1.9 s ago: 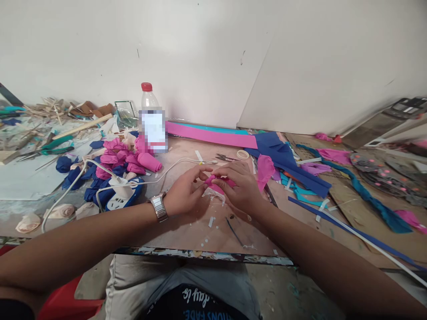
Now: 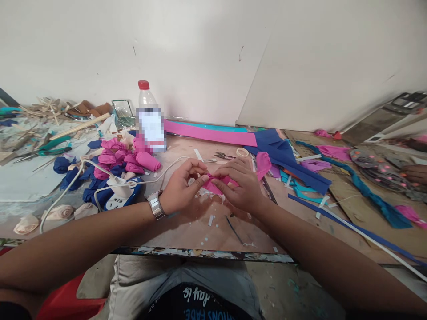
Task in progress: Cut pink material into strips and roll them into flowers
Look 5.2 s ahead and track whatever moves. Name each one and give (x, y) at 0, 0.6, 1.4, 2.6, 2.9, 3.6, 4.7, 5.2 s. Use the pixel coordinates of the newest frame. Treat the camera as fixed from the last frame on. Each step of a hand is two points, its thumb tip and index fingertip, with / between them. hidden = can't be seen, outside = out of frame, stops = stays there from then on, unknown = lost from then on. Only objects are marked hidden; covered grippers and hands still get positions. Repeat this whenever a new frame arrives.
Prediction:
pink crepe paper strip: (220, 184) (222, 183) (220, 183) (223, 171) (221, 173) (223, 179) (225, 183) (230, 179)
left hand: (211, 175)/(206, 170) (213, 179)/(210, 173) (211, 179)/(216, 177) (212, 186)/(228, 171) (212, 180)/(216, 178) (214, 184)/(217, 183) (213, 176)/(214, 179) (216, 183)/(213, 183)
right hand: (212, 178)/(213, 179) (212, 178)/(215, 178) (210, 180)/(218, 179) (212, 181)/(219, 178) (210, 184)/(219, 180) (208, 193)/(221, 181) (212, 181)/(208, 175) (218, 175)/(215, 174)

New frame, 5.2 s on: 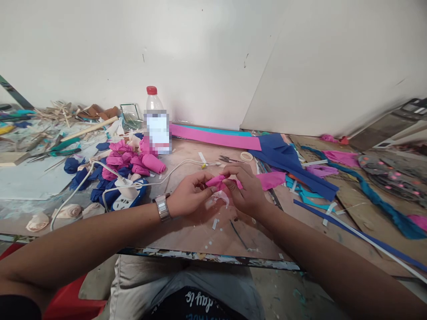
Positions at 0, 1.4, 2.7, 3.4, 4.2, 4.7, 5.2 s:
pink crepe paper strip: (235, 183) (232, 185) (234, 185) (235, 186) (232, 185) (226, 182) (227, 184)
left hand: (221, 187)/(218, 187) (216, 179)/(216, 176) (216, 183)/(218, 180) (215, 181)/(215, 172) (217, 184)/(218, 176) (214, 184)/(223, 168) (215, 182)/(216, 170)
right hand: (223, 178)/(221, 178) (216, 186)/(217, 180) (218, 181)/(221, 183) (213, 185)/(219, 184) stops

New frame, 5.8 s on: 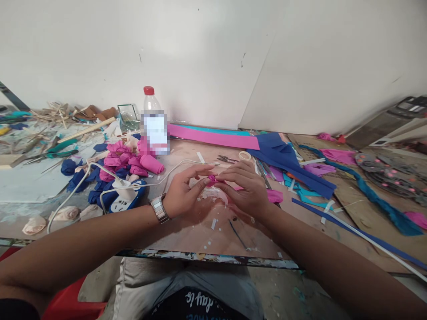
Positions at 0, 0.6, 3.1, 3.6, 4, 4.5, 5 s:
pink crepe paper strip: (223, 183) (231, 188) (238, 190) (236, 189) (236, 187) (222, 188) (220, 189)

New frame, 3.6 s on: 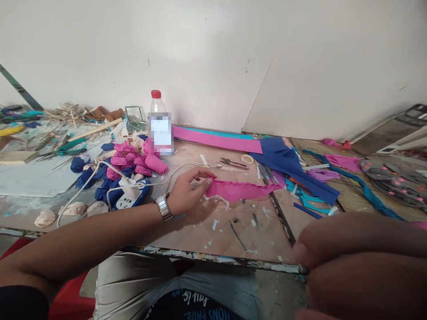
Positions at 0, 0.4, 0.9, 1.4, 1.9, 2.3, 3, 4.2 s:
pink crepe paper strip: (237, 191) (237, 190) (224, 190) (221, 191) stops

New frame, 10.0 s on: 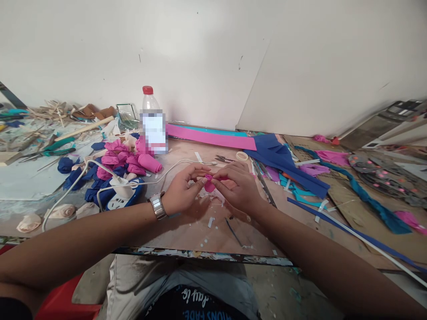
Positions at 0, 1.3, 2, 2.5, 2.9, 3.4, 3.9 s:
pink crepe paper strip: (211, 184) (214, 183) (213, 189) (214, 178) (214, 178) (216, 177) (214, 187)
left hand: (210, 178)/(210, 171) (208, 175)/(209, 172) (210, 175)/(208, 168) (205, 165)/(200, 174) (205, 165)/(200, 174) (204, 168)/(199, 173) (211, 179)/(207, 174)
right hand: (211, 179)/(214, 182) (209, 180)/(209, 176) (211, 183)/(205, 176) (217, 172)/(218, 167) (216, 173)/(217, 168) (217, 172)/(217, 168) (210, 183)/(206, 176)

